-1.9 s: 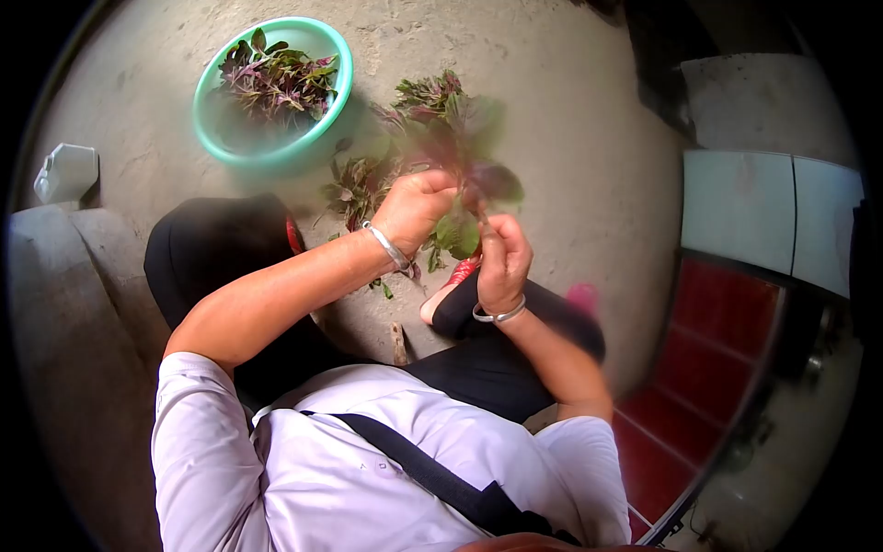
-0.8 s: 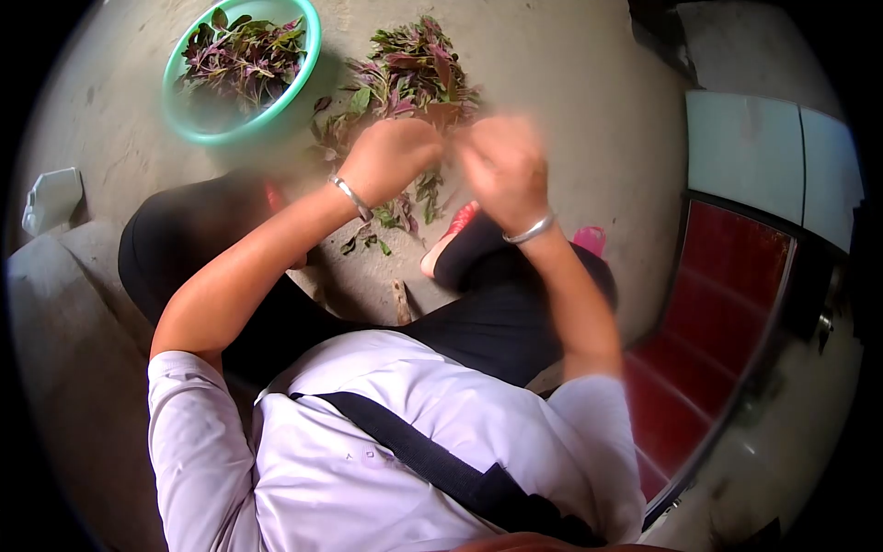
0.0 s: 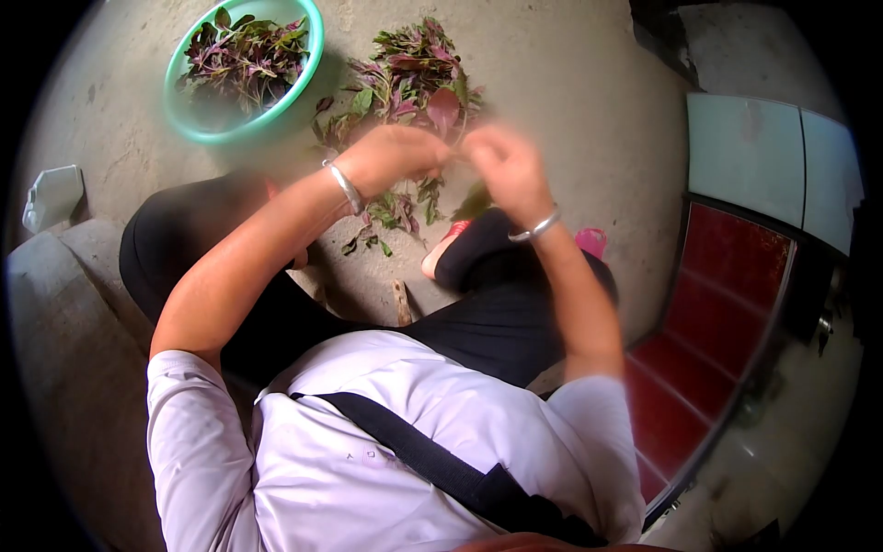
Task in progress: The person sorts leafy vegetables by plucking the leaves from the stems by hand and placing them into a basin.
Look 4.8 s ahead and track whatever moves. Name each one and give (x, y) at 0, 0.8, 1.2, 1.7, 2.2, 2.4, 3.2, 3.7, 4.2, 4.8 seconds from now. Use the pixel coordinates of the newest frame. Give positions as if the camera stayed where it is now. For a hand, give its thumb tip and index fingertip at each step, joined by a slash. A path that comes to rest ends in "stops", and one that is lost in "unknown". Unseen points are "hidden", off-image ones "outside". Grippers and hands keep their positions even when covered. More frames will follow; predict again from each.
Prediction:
purple-green leafy sprig: (450, 135) (452, 150) (453, 157) (427, 107) (425, 115) (426, 129) hidden hidden hidden hidden
purple-green leafy sprig: hidden hidden hidden hidden hidden hidden hidden (343, 127) (432, 103) (461, 112)
left hand: (442, 152)/(444, 161) (443, 169)/(448, 173) (441, 178)/(444, 182) (416, 120)/(433, 127) (418, 129)/(436, 137) (427, 147)/(441, 157) (242, 27)/(245, 28) (251, 44)/(256, 33) (423, 147)/(420, 146) (441, 158)/(441, 160)
right hand: (473, 146)/(470, 146) (469, 134)/(468, 131) (471, 139)/(472, 136) (476, 170)/(474, 157) (477, 152)/(469, 139) (438, 177)/(424, 162) (347, 153)/(340, 143) (376, 124)/(370, 128) (495, 127)/(467, 117) (483, 130)/(476, 123)

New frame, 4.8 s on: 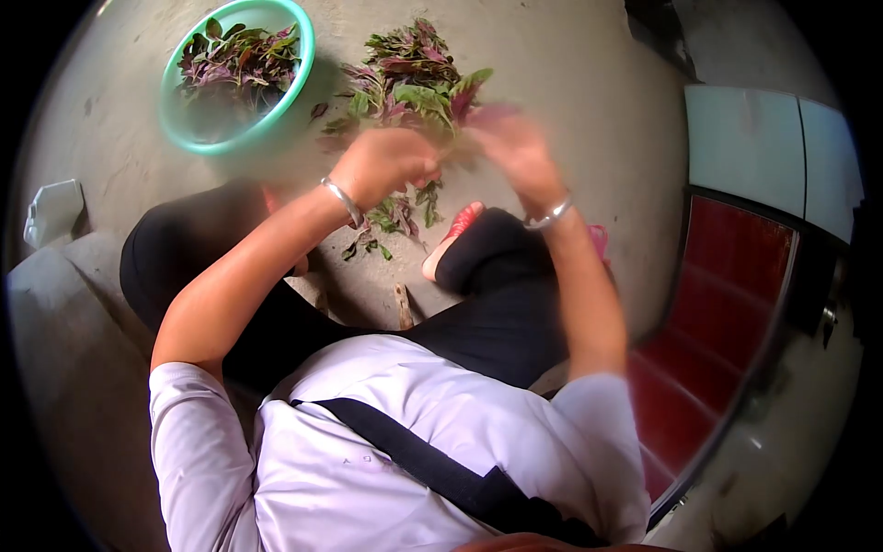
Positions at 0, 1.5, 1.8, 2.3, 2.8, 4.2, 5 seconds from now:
purple-green leafy sprig: (450, 116) (458, 133) (474, 114) (443, 124) (445, 127) (441, 127) (446, 134)
left hand: (432, 164)/(432, 165) (437, 154)/(439, 163) (403, 137)/(403, 149) (420, 137)/(423, 121) (428, 156)/(435, 132) (426, 149)/(438, 152) (422, 152)/(430, 153)
right hand: (472, 134)/(466, 127) (461, 139)/(458, 149) (462, 148)/(464, 136) (456, 161)/(462, 140) (454, 162)/(457, 147) (451, 163)/(459, 151) (467, 158)/(475, 148)

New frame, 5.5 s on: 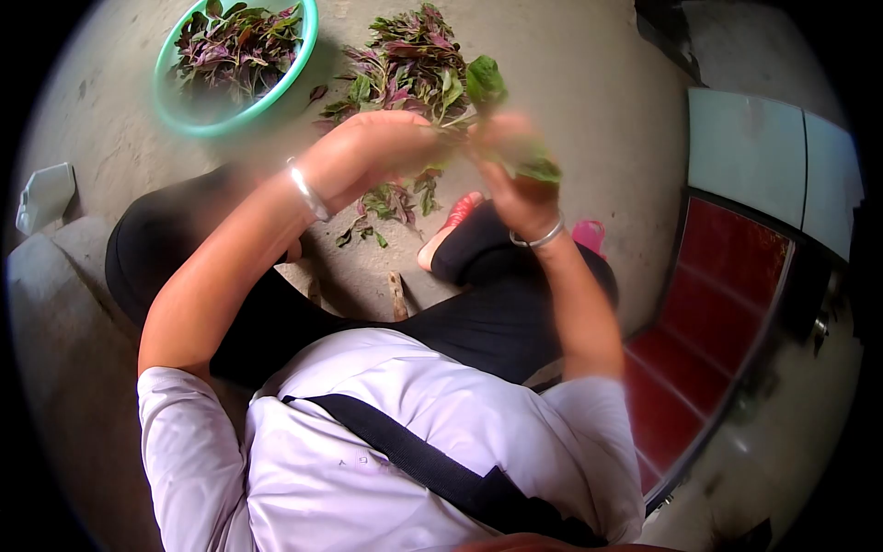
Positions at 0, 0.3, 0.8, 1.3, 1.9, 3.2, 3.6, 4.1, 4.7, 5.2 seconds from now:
purple-green leafy sprig: (469, 121) (473, 119) (462, 133) (436, 118) (431, 115) (434, 140) (444, 147) (451, 144) hidden hidden
left hand: (427, 134)/(439, 144) (425, 121)/(442, 134) (438, 146)/(453, 132) (416, 121)/(421, 119) (415, 115)/(418, 115) (428, 148)/(426, 146) (433, 157)/(431, 154) (426, 152)/(427, 148) (225, 27)/(231, 27) (240, 12)/(248, 9)
right hand: (478, 154)/(483, 139) (479, 151)/(484, 140) (476, 155)/(473, 144) (509, 145)/(485, 126) (508, 132)/(486, 139) (475, 128)/(479, 111) (477, 128)/(475, 127) (488, 123)/(484, 126) (470, 120)/(460, 117) (358, 159)/(353, 157)

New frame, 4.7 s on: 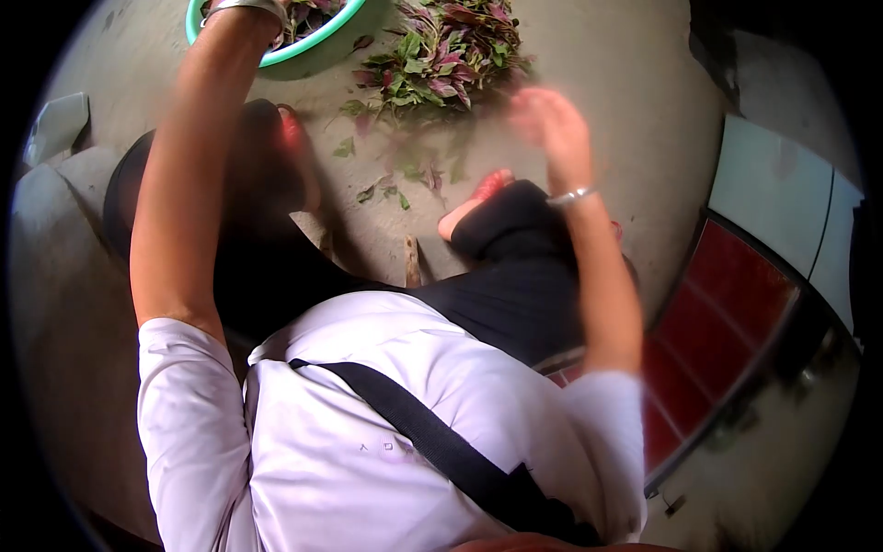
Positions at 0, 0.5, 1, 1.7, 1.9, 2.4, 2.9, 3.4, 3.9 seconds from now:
purple-green leafy sprig: hidden hidden (402, 72) (509, 66) (537, 70) (541, 91) (497, 81) (502, 93) (522, 104)
left hand: outside outside outside (477, 98)/(490, 102) (490, 98)/(512, 100) (496, 114)/(511, 123) (496, 137)/(512, 146) (489, 133)/(503, 136) (480, 78)/(485, 61)
right hand: (536, 97)/(524, 92) (398, 115)/(392, 112) (438, 103)/(430, 96) (550, 122)/(540, 112) (543, 113)/(530, 100) (572, 109)/(573, 89) (535, 120)/(541, 105) (524, 130)/(528, 110) (535, 128)/(536, 108)

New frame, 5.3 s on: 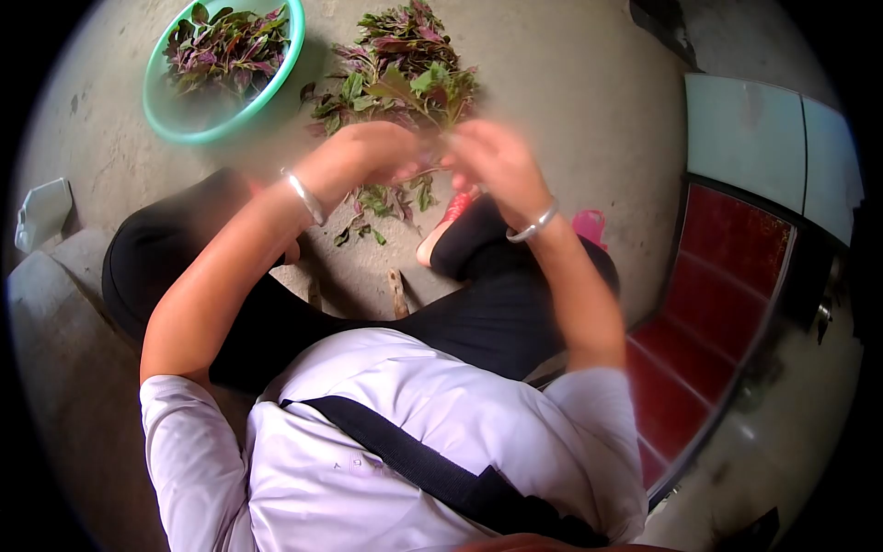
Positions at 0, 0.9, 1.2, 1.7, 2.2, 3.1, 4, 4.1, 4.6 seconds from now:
purple-green leafy sprig: (433, 108) (435, 137) (439, 135) (436, 124) (429, 126) (429, 109) (401, 93) (393, 89) hidden
left hand: (409, 152)/(417, 149) (417, 163)/(430, 155) (425, 156)/(429, 151) (418, 148)/(420, 134) (430, 162)/(434, 160) (406, 129)/(416, 126) (400, 109)/(408, 102) (400, 106)/(407, 94) (226, 44)/(226, 33)
right hand: (455, 138)/(446, 142) (454, 130)/(447, 134) (461, 124)/(454, 126) (465, 117)/(460, 121) (451, 127)/(445, 131) (444, 135)/(443, 118) (443, 133)/(431, 125) (440, 130)/(427, 123) (422, 159)/(414, 158)

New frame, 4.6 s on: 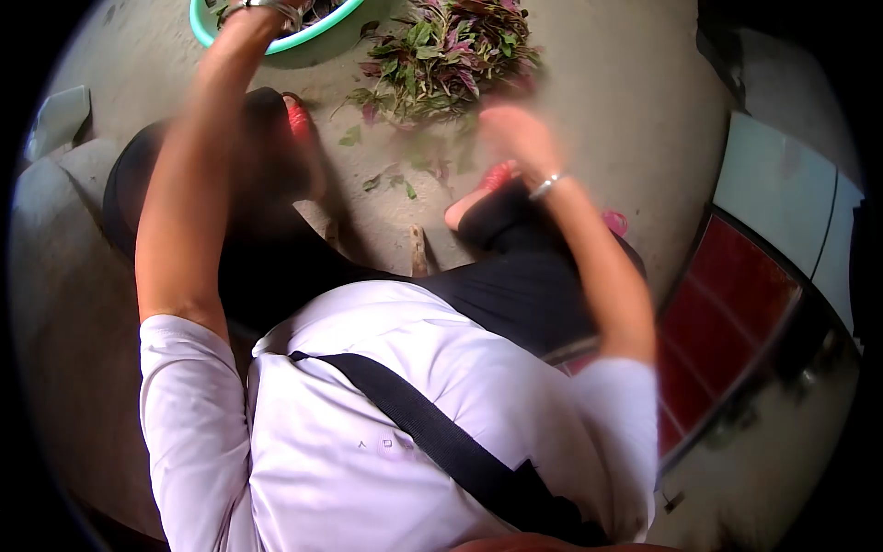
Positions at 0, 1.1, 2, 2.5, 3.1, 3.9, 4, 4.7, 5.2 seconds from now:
purple-green leafy sprig: hidden (423, 54) (525, 60) (530, 57) (524, 62) (481, 18) (491, 19) (537, 73) (482, 35)
left hand: outside outside (508, 103)/(511, 107) (509, 95)/(516, 101) (501, 95)/(509, 103) (481, 56)/(484, 58) (486, 62)/(492, 65) (509, 101)/(508, 111) (473, 55)/(475, 65)
right hand: (492, 120)/(482, 117) (455, 73)/(436, 69) (591, 97)/(581, 76) (575, 108)/(571, 97) (551, 128)/(537, 117) (485, 180)/(487, 178) (492, 161)/(501, 158) (537, 104)/(544, 97) (562, 96)/(563, 93)

